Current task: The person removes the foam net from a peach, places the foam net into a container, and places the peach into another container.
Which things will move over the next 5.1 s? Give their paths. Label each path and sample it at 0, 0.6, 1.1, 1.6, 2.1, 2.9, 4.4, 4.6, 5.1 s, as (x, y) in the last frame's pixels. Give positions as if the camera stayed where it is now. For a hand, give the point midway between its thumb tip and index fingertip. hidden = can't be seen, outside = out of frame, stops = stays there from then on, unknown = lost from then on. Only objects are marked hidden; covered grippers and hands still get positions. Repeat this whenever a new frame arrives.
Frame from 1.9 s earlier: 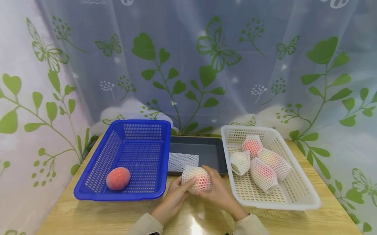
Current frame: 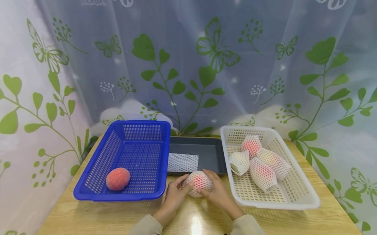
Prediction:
left hand: (190, 175) (190, 174) (193, 168) (186, 157) (168, 154) (165, 154) (192, 169) (191, 170) (191, 173)
right hand: (200, 176) (200, 175) (202, 168) (216, 160) (230, 157) (231, 158) (203, 169) (200, 172) (197, 176)

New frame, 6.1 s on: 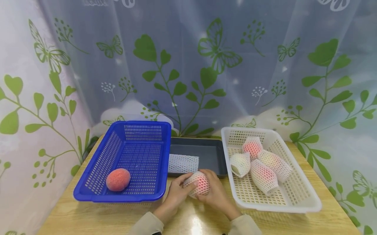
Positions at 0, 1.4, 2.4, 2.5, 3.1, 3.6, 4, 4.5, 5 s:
yellow-red peach: (198, 184) (209, 167) (202, 169) (201, 168) (197, 167) (183, 160) (167, 155) (150, 160) (150, 169)
white foam net: (197, 184) (207, 167) (204, 168) (204, 168) (201, 167) (199, 160) (199, 150) (193, 142) (190, 146)
left hand: (195, 174) (188, 159) (193, 164) (193, 164) (188, 162) (180, 155) (164, 150) (150, 155) (151, 162)
right hand: (198, 179) (207, 162) (206, 163) (206, 163) (208, 161) (208, 152) (208, 143) (201, 137) (199, 141)

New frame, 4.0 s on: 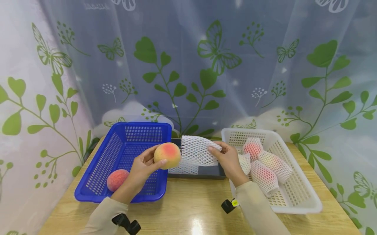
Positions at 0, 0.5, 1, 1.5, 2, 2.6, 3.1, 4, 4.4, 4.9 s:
yellow-red peach: (167, 155) (151, 161) (150, 170) (148, 179) (144, 182) (143, 183) stops
white foam net: (199, 151) (193, 143) (190, 147) (185, 152) (185, 157) (185, 154) (182, 159) (183, 156) (183, 155) (183, 150)
left hand: (165, 151) (151, 156) (152, 163) (151, 172) (148, 178) (147, 179) (147, 179) (147, 177) (147, 173) (151, 165)
right hand: (208, 144) (202, 138) (200, 142) (194, 148) (194, 154) (194, 149) (189, 154) (191, 149) (191, 147) (192, 141)

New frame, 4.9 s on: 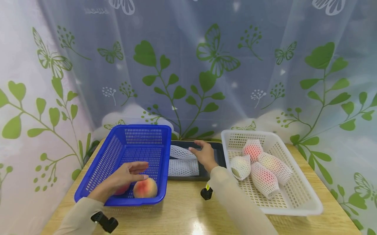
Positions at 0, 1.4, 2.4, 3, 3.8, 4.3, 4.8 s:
left hand: (151, 167) (193, 160) (225, 176) (230, 180) stops
right hand: (192, 143) (224, 142) (262, 161) (259, 171) (256, 174) (257, 172) (258, 169)

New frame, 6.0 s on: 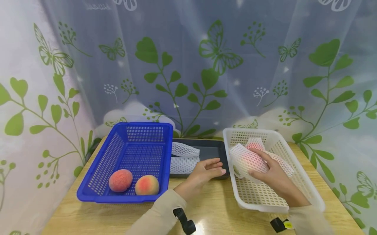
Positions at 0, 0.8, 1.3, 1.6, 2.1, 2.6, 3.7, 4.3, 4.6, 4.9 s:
peach wrapped in white foam net: (248, 161) (219, 168) (209, 168) (204, 173) (199, 184) (198, 186) (201, 185) stops
left hand: (221, 162) (209, 158) (202, 161) (198, 166) (193, 175) (188, 176) (194, 177) stops
right hand: (246, 157) (220, 162) (215, 162) (211, 167) (205, 175) (204, 177) (205, 177) (206, 176) stops

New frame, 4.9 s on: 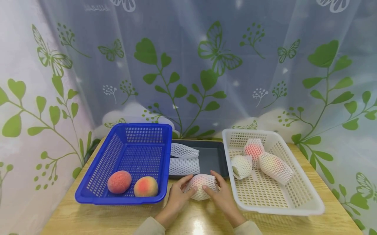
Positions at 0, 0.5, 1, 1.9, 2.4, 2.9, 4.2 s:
left hand: (194, 178) (194, 176) (194, 176) (192, 163) (176, 156) (168, 155) (192, 162)
right hand: (206, 175) (204, 176) (204, 175) (214, 160) (238, 155) (246, 156) (216, 161)

